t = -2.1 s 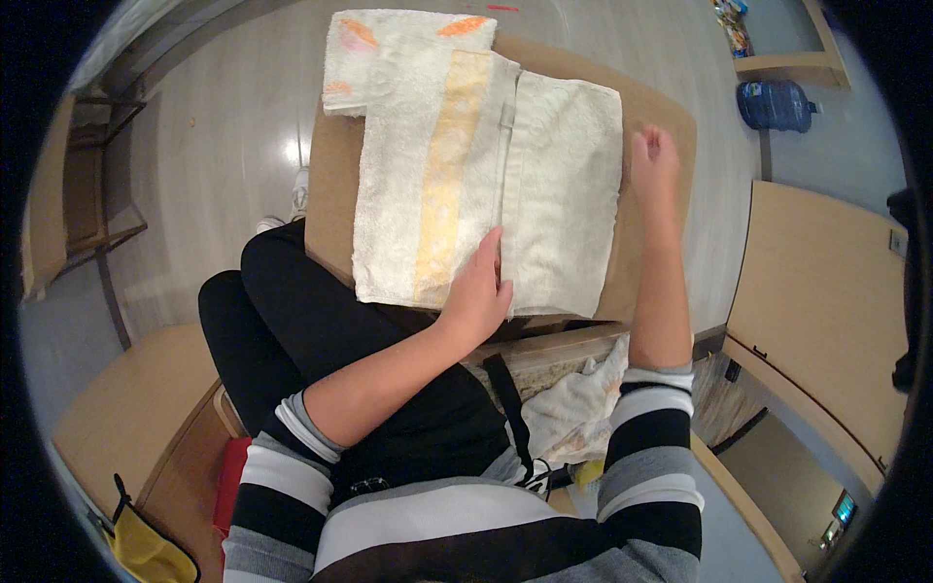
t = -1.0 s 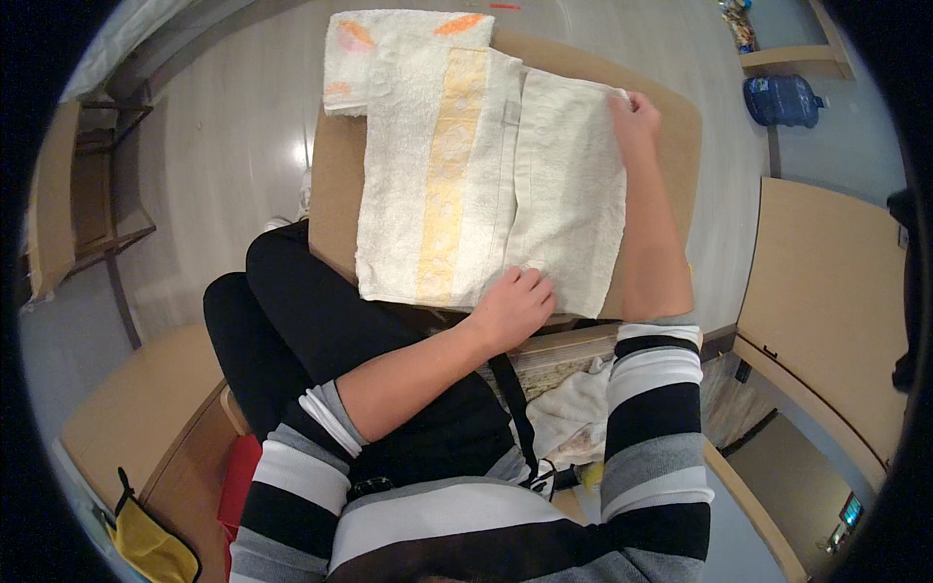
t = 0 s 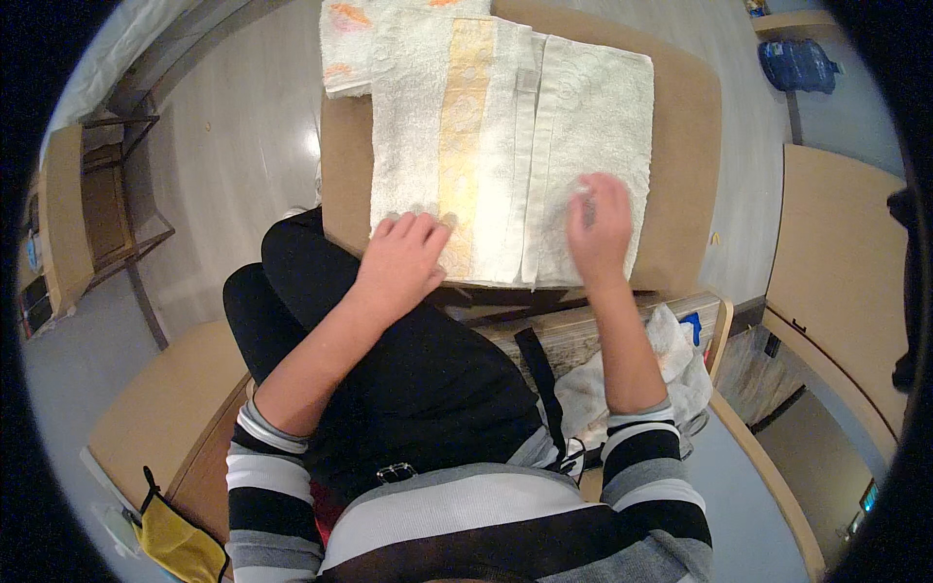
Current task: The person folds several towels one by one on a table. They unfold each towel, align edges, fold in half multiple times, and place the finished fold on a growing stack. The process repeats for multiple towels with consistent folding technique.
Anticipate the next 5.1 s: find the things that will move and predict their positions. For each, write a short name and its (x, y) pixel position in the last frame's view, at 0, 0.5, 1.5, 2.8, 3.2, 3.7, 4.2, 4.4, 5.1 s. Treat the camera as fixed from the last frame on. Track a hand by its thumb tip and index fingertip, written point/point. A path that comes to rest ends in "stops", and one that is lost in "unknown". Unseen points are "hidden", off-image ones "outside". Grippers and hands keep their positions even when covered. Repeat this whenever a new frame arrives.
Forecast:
left hand: (437, 274)/(443, 237) (383, 265)/(389, 255) (390, 223)/(373, 204) (391, 225)/(369, 205) (380, 227)/(356, 187) (535, 233)/(531, 202) (524, 233)/(525, 199) (518, 240)/(517, 210) (511, 265)/(522, 231)
right hand: (568, 202)/(580, 178) (506, 245)/(518, 231) (479, 112)/(477, 95) (465, 40)/(468, 23) (507, 247)/(510, 219) (536, 265)/(542, 260) (547, 256)/(552, 244) (571, 189)/(577, 174) (554, 77)/(555, 75)

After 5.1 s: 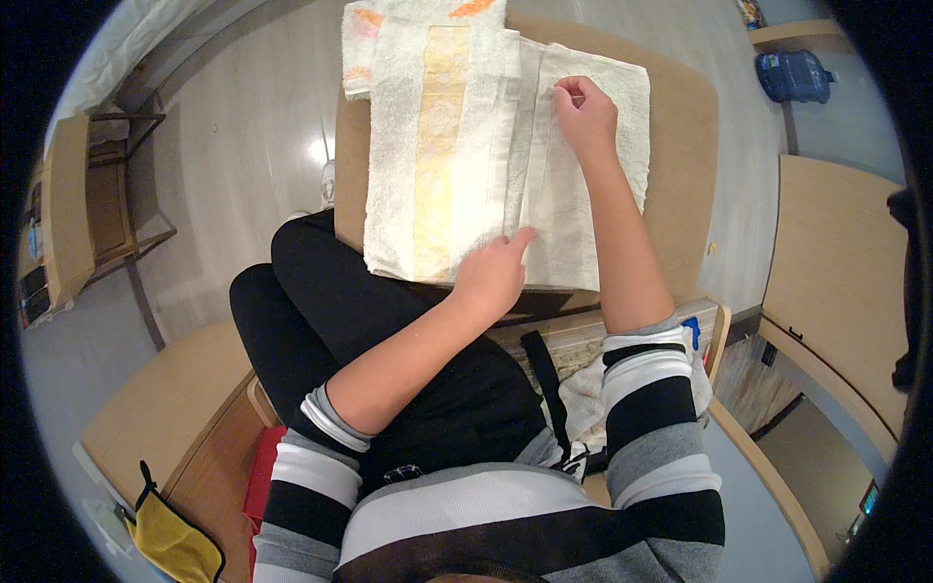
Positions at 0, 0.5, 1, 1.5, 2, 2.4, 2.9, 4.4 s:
cream towel with a yellow stripe: (504, 153) (506, 157) (498, 156) (456, 137) (452, 142) (452, 147) (455, 146) (438, 149)
left hand: (517, 269)/(528, 236) (546, 296)/(561, 281) (559, 262)/(554, 230) (390, 209)/(397, 202) (393, 226)/(382, 215) (393, 232)/(382, 215) (389, 247)/(372, 235) (405, 223)/(391, 221)
right hand: (560, 89)/(561, 87) (634, 197)/(648, 197) (595, 209)/(604, 185) (388, 224)/(381, 188) (414, 280)/(411, 236) (415, 255)/(404, 237) (415, 267)/(406, 262) (448, 12)/(464, 10)

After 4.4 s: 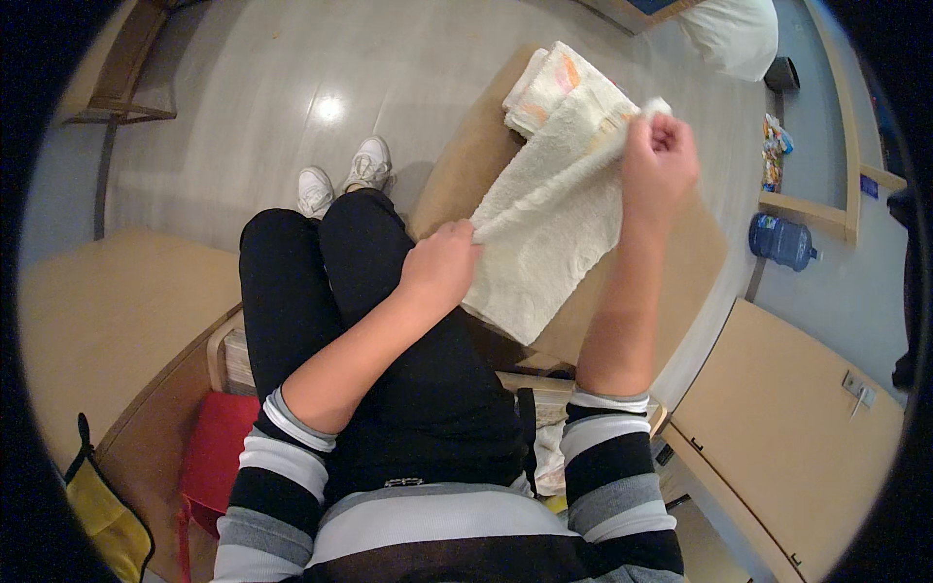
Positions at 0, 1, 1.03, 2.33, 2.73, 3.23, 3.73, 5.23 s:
cream towel with a yellow stripe: (554, 211) (548, 211) (548, 210) (576, 277) (556, 269) (532, 261) (552, 268) (574, 270)
left hand: (476, 250)/(461, 242) (486, 242)/(464, 216) (487, 243)/(465, 216) (501, 239)/(479, 213) (490, 206)/(473, 177) (506, 128)/(501, 137) (534, 198)/(506, 167) (507, 194)/(511, 184)
right hand: (633, 118)/(641, 122) (537, 294)/(553, 289) (538, 292)/(552, 287) (643, 326)/(654, 320) (622, 316)/(637, 315) (635, 305)/(636, 306) (631, 292)/(643, 291) (539, 215)/(549, 195)

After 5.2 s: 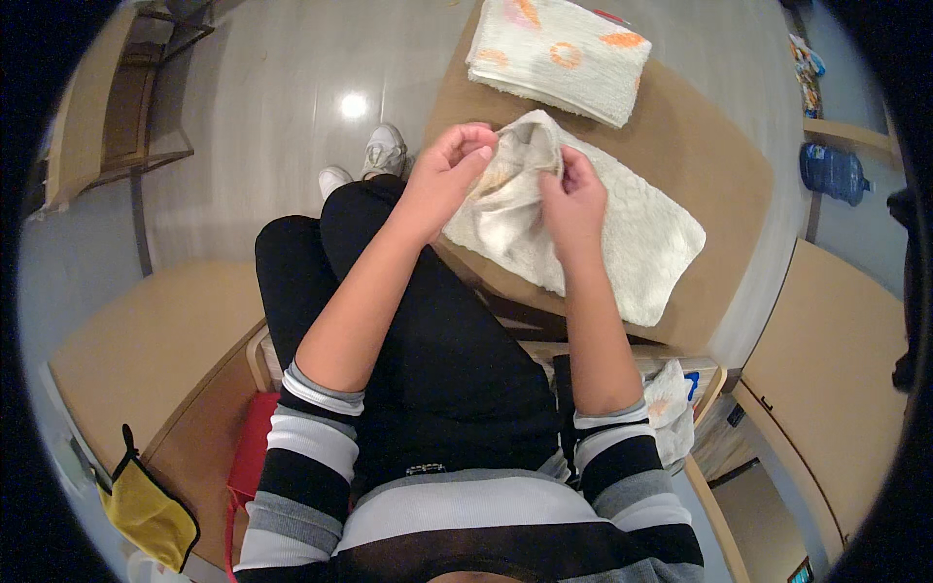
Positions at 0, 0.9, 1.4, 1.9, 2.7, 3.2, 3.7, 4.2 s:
cream towel with a yellow stripe: (583, 226) (566, 232) (563, 228) (570, 208) (579, 213) stops
left hand: (493, 155)/(499, 143) (523, 150)/(512, 121) (519, 144)/(510, 130) (482, 109)/(476, 110) (473, 209)/(453, 200) (480, 211)/(447, 168) (479, 198)/(453, 173) (507, 259)/(518, 244)
right hand: (539, 170)/(548, 147) (567, 170)/(573, 146) (559, 166)/(564, 145) (540, 204)/(548, 186) (565, 277)/(568, 260) (634, 307)/(644, 286) (650, 307)/(652, 306) (642, 301)/(649, 301)

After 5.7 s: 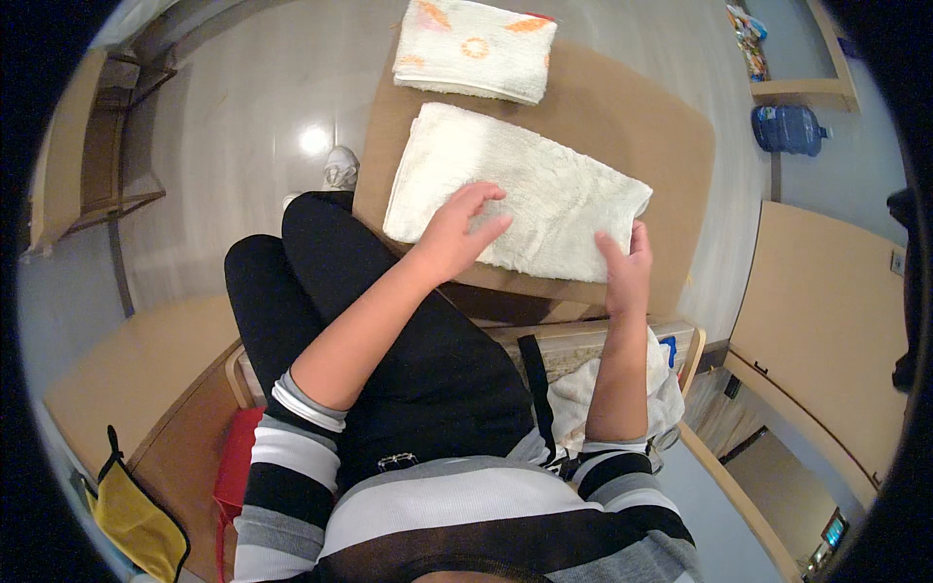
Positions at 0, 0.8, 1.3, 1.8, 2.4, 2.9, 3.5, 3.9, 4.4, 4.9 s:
cream towel with a yellow stripe: (516, 189) (489, 183) (481, 185) (483, 187) (505, 201) (516, 202) (499, 200) stops
left hand: (506, 219)/(503, 196) (498, 189)/(486, 141) (479, 229)/(471, 167) (432, 188)/(399, 132) (463, 228)/(412, 174) (498, 175)/(468, 147) (458, 210)/(420, 175) (444, 232)/(419, 184) (444, 267)/(439, 239) (436, 263)/(437, 253)
right hand: (596, 232)/(608, 220) (496, 258)/(505, 224) (554, 240)/(557, 228) (512, 231)/(527, 217) (566, 188)/(586, 153) (564, 212)/(582, 196) (544, 203)/(582, 183) (550, 236)/(583, 207) (555, 236)/(575, 208) (533, 263)/(554, 242)

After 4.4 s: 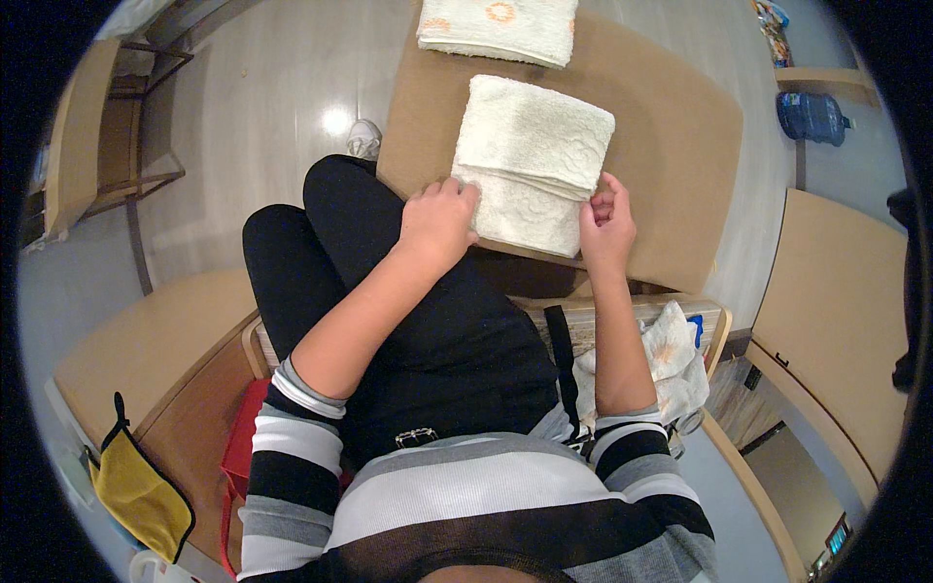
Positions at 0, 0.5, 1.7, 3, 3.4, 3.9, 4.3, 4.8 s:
left hand: (470, 232)/(465, 204) (462, 228)/(463, 218) (475, 171)/(482, 153) (499, 185)/(495, 176) (494, 175)/(490, 170) (496, 179)/(497, 172) (500, 171)/(491, 169) (505, 197)/(498, 188)
right hand: (583, 204)/(604, 177) (561, 230)/(582, 211) (493, 232)/(487, 204) (544, 217)/(541, 198) (538, 190)/(535, 182) (513, 205)/(517, 174) (516, 206)/(512, 182) (513, 194)/(516, 182)

